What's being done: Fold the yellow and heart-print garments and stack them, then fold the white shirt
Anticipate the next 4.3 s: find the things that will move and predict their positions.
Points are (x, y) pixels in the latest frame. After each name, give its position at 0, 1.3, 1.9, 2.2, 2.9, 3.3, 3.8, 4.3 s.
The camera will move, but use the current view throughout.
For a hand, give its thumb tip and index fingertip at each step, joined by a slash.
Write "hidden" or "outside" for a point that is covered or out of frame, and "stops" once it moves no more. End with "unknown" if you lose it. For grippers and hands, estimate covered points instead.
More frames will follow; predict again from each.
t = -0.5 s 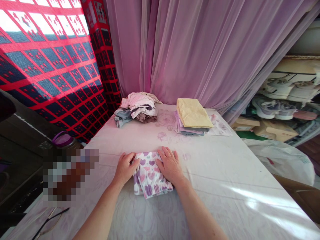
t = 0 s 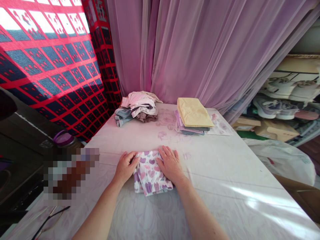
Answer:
heart-print garment: (152, 173) (152, 170) (154, 170) (156, 170) (159, 165) (162, 159) stops
left hand: (139, 157)/(140, 159) (137, 156)/(137, 153) (137, 156)/(136, 150) (138, 158)/(137, 148) (141, 160)/(141, 154) (140, 161)/(142, 159) (143, 166)/(146, 157) (145, 171)/(147, 169)

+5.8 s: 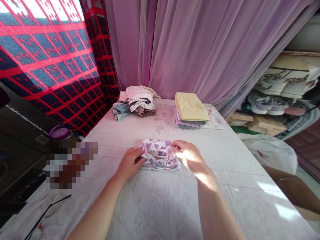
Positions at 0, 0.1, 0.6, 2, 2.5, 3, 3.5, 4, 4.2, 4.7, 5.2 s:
left hand: (145, 158)/(148, 153) (145, 157)/(147, 152) (145, 158)/(147, 154) (146, 161)/(147, 153) (143, 164)/(146, 146) (144, 163)/(147, 147) (143, 160)/(147, 155) (147, 160)/(151, 157) stops
right hand: (173, 148)/(169, 149) (179, 151)/(177, 155) (177, 158)/(181, 167) (161, 162)/(161, 157) (163, 161)/(154, 156) (163, 166)/(153, 157) (158, 172)/(151, 161) (159, 169)/(151, 161) (162, 159)/(159, 162) (161, 165)/(162, 169) (165, 152)/(161, 152)

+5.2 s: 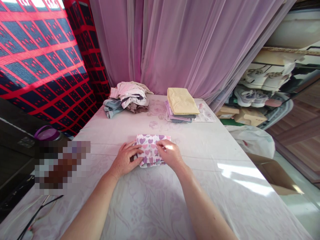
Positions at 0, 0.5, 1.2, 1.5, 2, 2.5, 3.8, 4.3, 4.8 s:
left hand: (142, 158)/(144, 154) (141, 158)/(142, 154) (141, 158)/(142, 153) (133, 147)/(137, 144) (150, 135)/(152, 128) (147, 141)/(149, 134) (141, 143)/(140, 136) (138, 141)/(135, 137) (139, 144)/(138, 143)
right hand: (158, 146)/(155, 147) (157, 152)/(153, 147) (148, 150)/(146, 142) (147, 150)/(146, 142) (148, 149)/(146, 140) (153, 146)/(153, 138) (163, 145)/(165, 138) (165, 144)/(166, 137) (164, 143)/(166, 133)

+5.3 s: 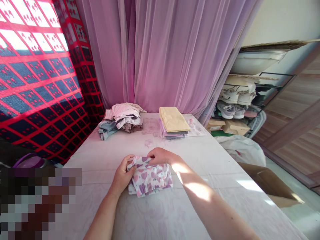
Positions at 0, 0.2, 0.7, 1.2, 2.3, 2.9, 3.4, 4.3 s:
heart-print garment: (150, 177) (151, 175) (161, 118) (174, 119) stops
left hand: (137, 165)/(134, 157) (132, 161)/(128, 152) (121, 156)/(120, 152) (121, 156)/(120, 153) (122, 156)/(122, 152) (121, 155)/(122, 151) (119, 156)/(120, 152) (117, 133)/(118, 132)
right hand: (149, 166)/(147, 163) (151, 159)/(149, 159) (163, 106)/(163, 107) (179, 116)/(180, 116) (165, 118)/(164, 114) (156, 136)/(152, 134) (153, 153)/(151, 153) (166, 146)/(165, 145)

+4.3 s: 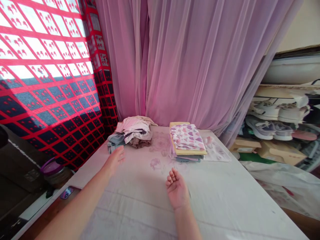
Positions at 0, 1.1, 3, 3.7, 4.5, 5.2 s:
white shirt: (137, 127) (138, 127) (146, 162) (144, 169) (147, 169) (156, 166)
left hand: (122, 149)/(124, 146) (137, 125)/(136, 127) (151, 168)/(146, 168) (121, 167)/(121, 166) (140, 175)/(138, 171) (142, 180)/(140, 163)
right hand: (175, 172)/(173, 170) (173, 171)/(171, 170) (148, 188)/(147, 173) (171, 174)/(172, 166) (163, 175)/(162, 176) (179, 174)/(178, 177)

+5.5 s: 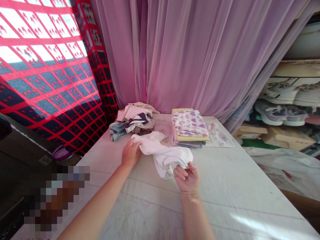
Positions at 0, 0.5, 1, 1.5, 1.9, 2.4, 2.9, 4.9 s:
white shirt: (161, 153) (155, 144) (143, 146) (145, 184) (146, 185) (142, 186) (142, 178) (139, 180)
left hand: (139, 149)/(140, 144) (118, 122)/(121, 121) (94, 140)/(102, 138) (114, 200)/(119, 201) (103, 166)/(105, 163) (110, 163)/(109, 163) (112, 146)/(113, 145) (90, 192)/(100, 180)
right hand: (188, 162)/(187, 163) (182, 143)/(185, 142) (190, 158)/(194, 153) (200, 200)/(199, 202) (201, 183)/(198, 183) (169, 147)/(163, 143) (173, 145)/(169, 142) (187, 228)/(180, 223)

